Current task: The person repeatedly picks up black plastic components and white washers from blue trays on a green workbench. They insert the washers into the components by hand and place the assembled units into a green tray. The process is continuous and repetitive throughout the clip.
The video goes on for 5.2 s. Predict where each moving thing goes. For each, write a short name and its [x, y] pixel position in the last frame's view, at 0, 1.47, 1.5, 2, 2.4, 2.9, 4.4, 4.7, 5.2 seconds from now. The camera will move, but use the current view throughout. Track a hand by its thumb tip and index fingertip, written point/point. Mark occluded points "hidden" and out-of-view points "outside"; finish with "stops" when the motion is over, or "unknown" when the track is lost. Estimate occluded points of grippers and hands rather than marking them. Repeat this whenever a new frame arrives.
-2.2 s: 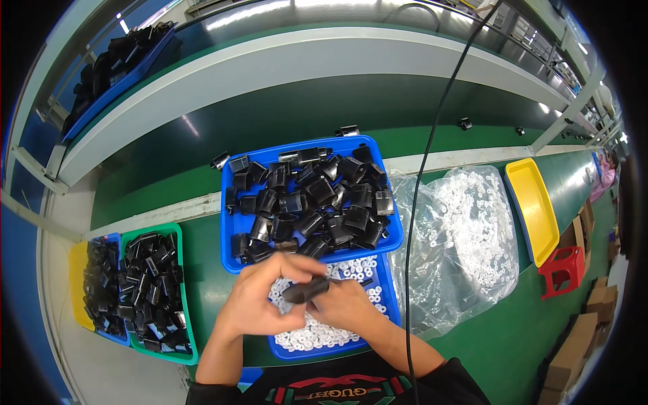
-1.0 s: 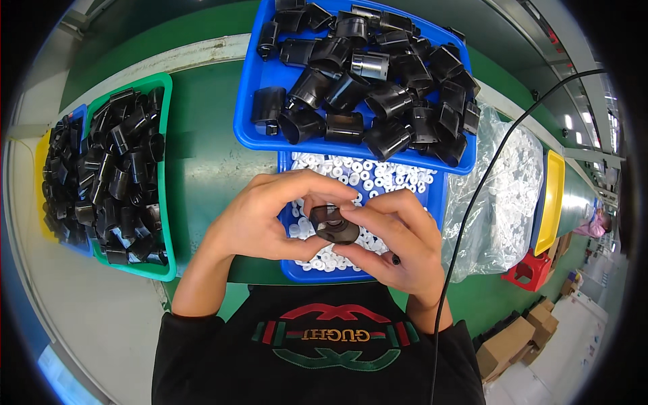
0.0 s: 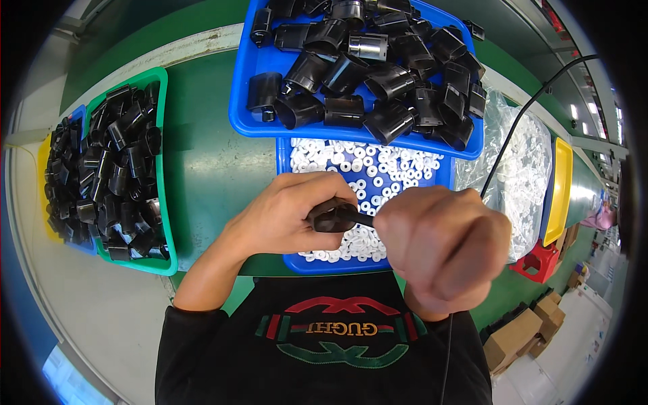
black plastic housing: [332, 216] [306, 210] [314, 200] outside outside [500, 7] stops
black plastic housing: hidden hidden hidden hidden hidden hidden [352, 202] [356, 205] [369, 193]
thin black rod tool: [362, 219] hidden hidden [401, 179] [399, 174] [402, 177] [416, 222] [418, 225] [424, 222]
left hand: [332, 235]/[348, 205] [294, 208]/[298, 178] [296, 206]/[297, 171] outside outside [386, 153]/[400, 111] [357, 227]/[360, 171] [353, 232]/[362, 174] [297, 207]/[294, 189]
right hand: [414, 291]/[437, 294] [386, 239]/[398, 235] [375, 221]/[387, 218] [335, 193]/[335, 183] [340, 190]/[346, 189] [345, 195]/[350, 189] [347, 232]/[361, 184] [351, 231]/[368, 190] [362, 216]/[377, 178]

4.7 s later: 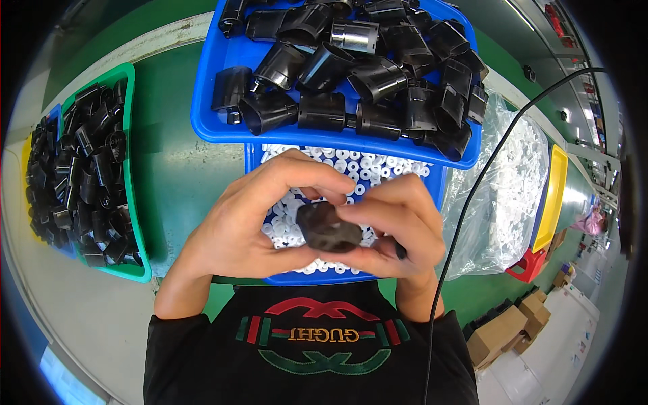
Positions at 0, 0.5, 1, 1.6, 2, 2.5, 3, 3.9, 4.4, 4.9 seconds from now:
black plastic housing: [328, 227] [344, 212] [313, 225] [319, 238] [322, 240] [311, 232] [284, 227] outside outside outside
thin black rod tool: [400, 249] [406, 244] [389, 246] [354, 249] [343, 249] [401, 247] [453, 244] [385, 182] [389, 183] [393, 185]
left hand: [327, 250]/[337, 190] [262, 225]/[257, 208] [320, 236]/[336, 211] [333, 255]/[342, 229] [335, 260]/[346, 230] [340, 258]/[335, 223] [299, 231]/[303, 218] outside [324, 25]/outside [346, 62]/[360, 26]
right hand: [324, 249]/[343, 210] [338, 231]/[355, 194] [379, 267]/[386, 233] [406, 333]/[438, 327] [359, 323]/[400, 325] [339, 292]/[375, 301] [479, 322]/[482, 334] [307, 229]/[322, 216] [316, 216]/[324, 211] [315, 218]/[327, 216]

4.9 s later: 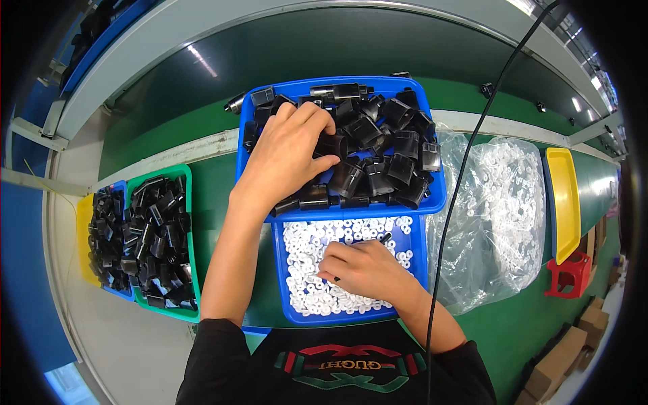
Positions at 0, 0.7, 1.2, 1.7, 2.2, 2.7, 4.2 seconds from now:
black plastic housing: [330, 147] [322, 225] [334, 265] [333, 269] [333, 278] [330, 277] [303, 266]
thin black rod tool: [384, 240] [379, 249] [375, 258] [371, 254] [364, 244] [323, 272] [392, 268]
left hand: [328, 158]/[329, 132] [338, 228]/[315, 207] [333, 282]/[343, 255] [335, 279]/[344, 241] [339, 287]/[347, 267] [338, 290]/[339, 267] [318, 278]/[314, 256]
right hand: [328, 272]/[335, 270] [326, 271]/[335, 260] [323, 294]/[345, 264] [326, 285]/[338, 256] [400, 270]/[382, 259] [336, 319]/[368, 318] [399, 354]/[423, 351]

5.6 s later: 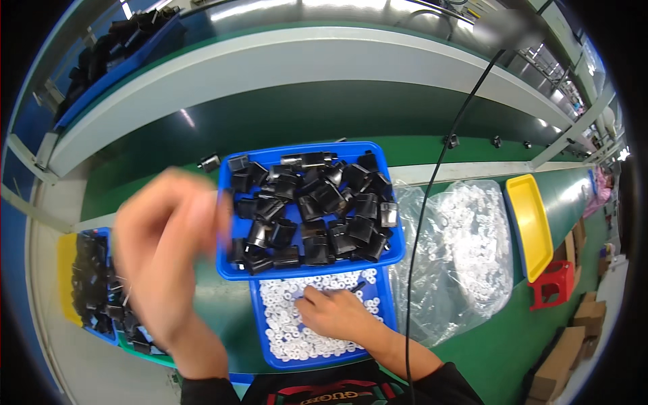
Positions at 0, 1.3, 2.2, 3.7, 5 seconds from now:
black plastic housing: hidden hidden hidden [281, 326] [285, 314]
thin black rod tool: [357, 288] [350, 284] [351, 286] [322, 305] hidden
right hand: [310, 312]/[310, 308] [300, 309]/[299, 305] [301, 310]/[305, 310] [292, 340]/[285, 326] [324, 312]/[320, 304]

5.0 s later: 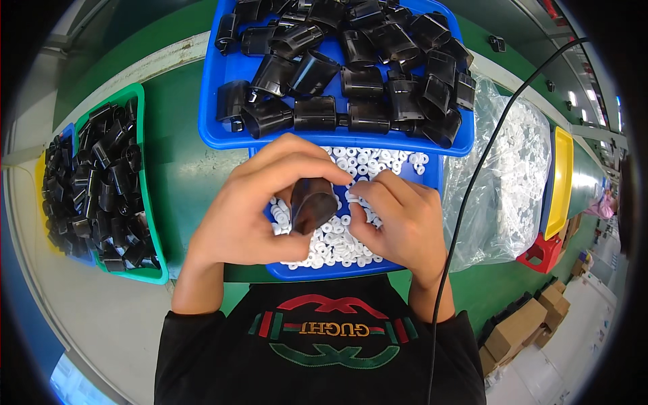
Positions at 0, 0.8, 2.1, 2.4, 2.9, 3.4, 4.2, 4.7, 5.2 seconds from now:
black plastic housing: [313, 205] [326, 219] [318, 218] [316, 219] [314, 228] [310, 223] [323, 222] stops
thin black rod tool: hidden [413, 189] hidden hidden [423, 192] [402, 256] hidden hidden hidden
small stack of white washers: hidden [348, 219] [311, 214] [320, 212] hidden hidden hidden hidden hidden
left hand: [305, 228]/[332, 179] [322, 238]/[339, 207] [334, 247]/[335, 208] [329, 233]/[336, 201] [318, 228]/[340, 206] [316, 229]/[331, 204] [331, 235]/[343, 208] [338, 238]/[344, 211] [331, 239]/[343, 212]
right hand: [361, 205]/[361, 194] [360, 220]/[353, 200] [377, 213]/[372, 206] [369, 201]/[369, 190] [400, 244]/[404, 243] [484, 341]/[472, 349] [381, 274]/[386, 300] [355, 275]/[383, 288] [370, 290]/[384, 308]

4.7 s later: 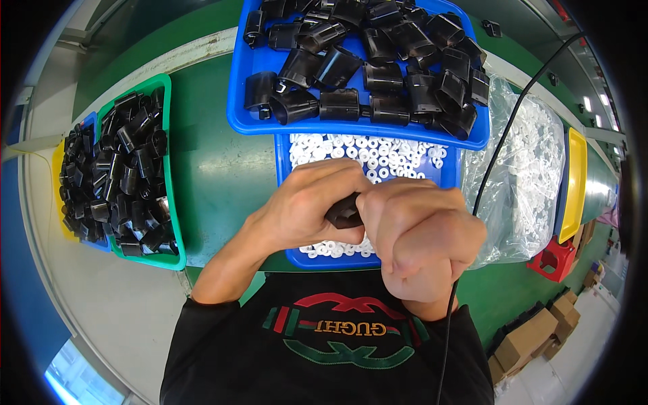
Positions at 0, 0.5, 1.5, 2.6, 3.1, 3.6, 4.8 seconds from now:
black plastic housing: [344, 213] [344, 212] [347, 220] outside hidden hidden hidden
black plastic housing: hidden hidden hidden outside outside outside [348, 187]
thin black rod tool: hidden hidden hidden [441, 181] [437, 182] [439, 180] [446, 226]
left hand: [358, 227]/[365, 198] [351, 227]/[364, 199] [356, 237]/[368, 208] outside outside outside [346, 201]/[348, 160]
right hand: [377, 249]/[403, 268] [391, 268]/[404, 285] [378, 280]/[391, 294] [373, 183]/[376, 184] [366, 181]/[371, 170] [368, 184]/[370, 177] [382, 205]/[392, 174]

